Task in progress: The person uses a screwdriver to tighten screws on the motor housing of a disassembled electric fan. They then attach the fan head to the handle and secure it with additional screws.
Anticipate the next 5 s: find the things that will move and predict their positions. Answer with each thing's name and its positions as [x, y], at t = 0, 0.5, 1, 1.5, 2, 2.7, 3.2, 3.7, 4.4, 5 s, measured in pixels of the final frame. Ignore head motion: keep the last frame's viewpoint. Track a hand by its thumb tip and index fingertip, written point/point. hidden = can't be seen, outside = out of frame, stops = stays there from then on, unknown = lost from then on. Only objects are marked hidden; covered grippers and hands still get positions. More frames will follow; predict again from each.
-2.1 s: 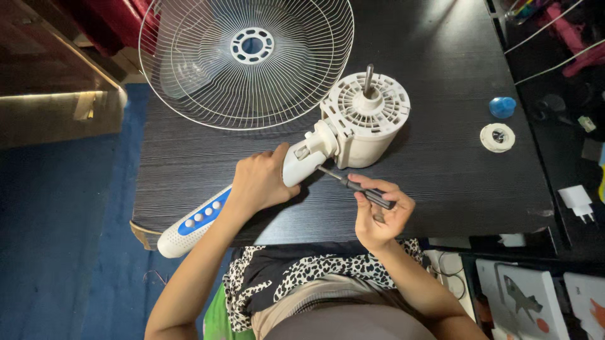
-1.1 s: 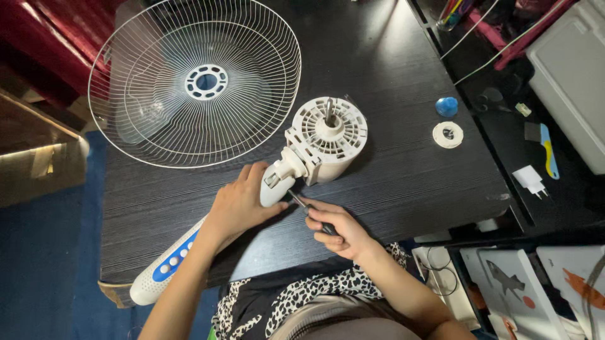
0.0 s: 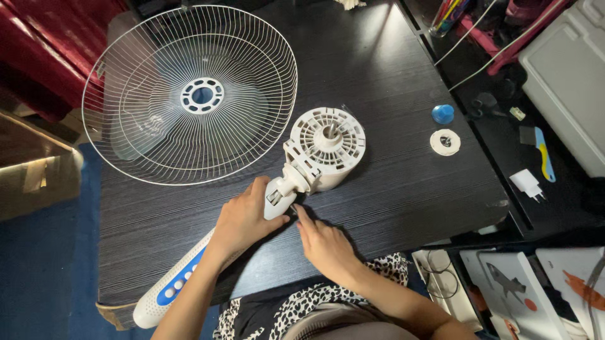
black-handled screwdriver: [302, 216] [315, 235] [307, 224] [312, 230] [312, 230] [311, 231] [313, 230] [312, 235] stops
left hand: [286, 219]/[268, 182] [287, 219]/[270, 183] [287, 221]/[271, 184] [286, 220]/[270, 185] [288, 220]/[270, 183] [295, 225]/[281, 232] [312, 226]/[308, 229] [302, 227]/[312, 218] [309, 232]/[312, 218] [314, 235]/[310, 214]
right hand: [297, 226]/[295, 207] [317, 223]/[297, 232] [304, 234]/[306, 229] [317, 225]/[298, 228] [306, 237]/[307, 217] [308, 240]/[322, 239] [314, 240]/[325, 243] [333, 250]/[317, 257] [332, 257]/[322, 250] [322, 266]/[321, 247]

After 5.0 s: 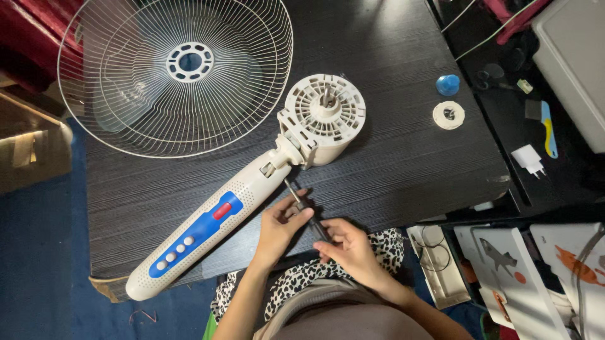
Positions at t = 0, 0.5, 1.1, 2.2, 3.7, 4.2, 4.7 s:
left hand: [309, 213]/[306, 193] [310, 212]/[303, 189] [307, 210]/[304, 192] [279, 184]/[267, 166] [280, 178]/[274, 166] stops
right hand: [317, 244]/[316, 226] [314, 244]/[317, 221] [319, 238]/[320, 213] [331, 227]/[324, 216] [323, 222]/[318, 210] [313, 226]/[316, 209] [312, 219]/[304, 198]

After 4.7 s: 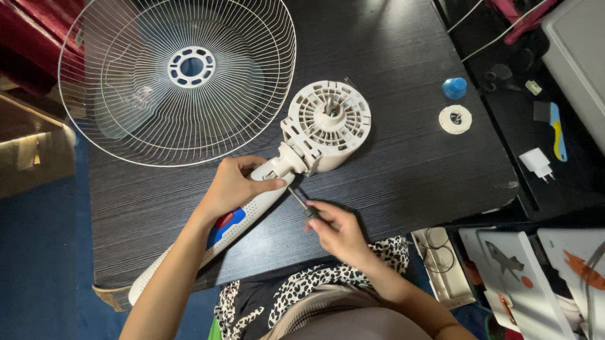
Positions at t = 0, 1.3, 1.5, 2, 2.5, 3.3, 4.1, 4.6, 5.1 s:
black-handled screwdriver: [310, 211] [308, 210] [316, 218] [309, 210] [309, 206] [312, 214] [293, 201] [310, 209] [309, 212]
left hand: [281, 184]/[275, 171] [281, 186]/[270, 170] [282, 187]/[269, 171] [282, 186]/[273, 168] [283, 187]/[272, 167] [295, 190]/[291, 177] [442, 142]/[446, 114] [266, 179]/[247, 161] [271, 187]/[267, 172]
right hand: [314, 223]/[306, 202] [303, 220]/[300, 207] [318, 207]/[297, 211] [310, 215]/[311, 196] [308, 217]/[309, 202] [301, 217]/[305, 202] [305, 221]/[309, 208] [312, 215]/[309, 201] [310, 220]/[307, 205]

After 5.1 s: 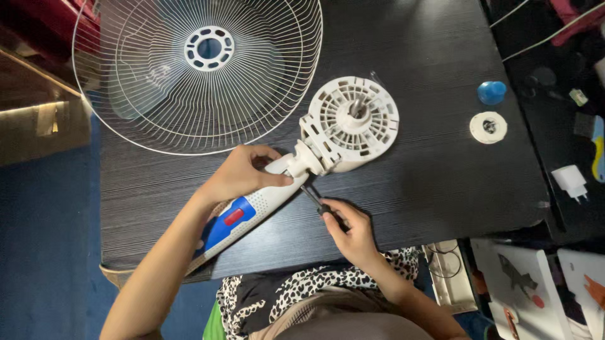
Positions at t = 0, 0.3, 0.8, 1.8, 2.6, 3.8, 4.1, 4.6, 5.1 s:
black-handled screwdriver: [323, 209] [324, 216] [320, 209] [322, 211] [327, 220] hidden hidden hidden [435, 183]
white fan body with motor and blue control panel: [282, 178] [282, 177] [281, 178] [281, 180] [283, 180] [287, 171] [291, 167] stops
left hand: [288, 183]/[284, 165] [288, 181]/[287, 166] [287, 188]/[286, 165] [286, 196]/[290, 166] [289, 195]/[294, 166] [295, 187]/[293, 157] [305, 183]/[283, 140] [305, 184]/[292, 145] [307, 185]/[295, 145]
right hand: [325, 217]/[322, 201] [329, 219]/[318, 209] [317, 219]/[313, 202] [315, 222]/[322, 210] [341, 218]/[319, 199] [539, 235]/[547, 237] outside outside [420, 190]/[425, 172]

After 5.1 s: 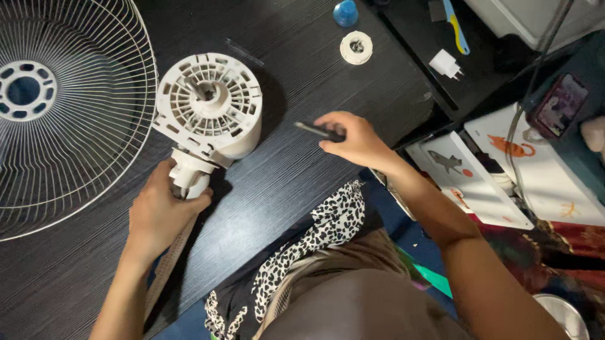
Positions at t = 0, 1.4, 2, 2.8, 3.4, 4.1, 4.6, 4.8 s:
black-handled screwdriver: [321, 132] [282, 118] stops
white fan body with motor and blue control panel: [186, 186] [178, 200] [177, 203] [182, 204] [180, 205] [176, 204] stops
left hand: [209, 196]/[176, 162] [192, 210]/[185, 184] stops
right hand: [321, 143]/[318, 124] [225, 196]/[220, 205] [218, 200]/[219, 199] [215, 207]/[221, 201] [219, 198]/[218, 203] [215, 195]/[215, 201] [214, 205]/[220, 198] [213, 200]/[214, 208]

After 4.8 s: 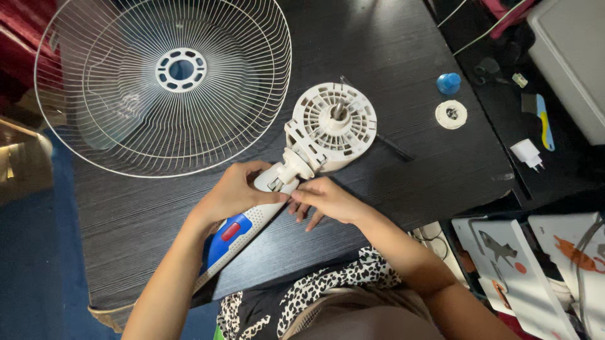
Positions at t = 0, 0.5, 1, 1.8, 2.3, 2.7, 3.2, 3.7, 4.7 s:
right hand: [294, 195]/[290, 202] [298, 208]/[298, 191] [294, 194]/[288, 203] [295, 194]/[293, 200] [298, 205]/[300, 199] [292, 198]/[290, 203] [294, 196]/[288, 200] [292, 201]/[299, 199] [295, 199]/[292, 203]

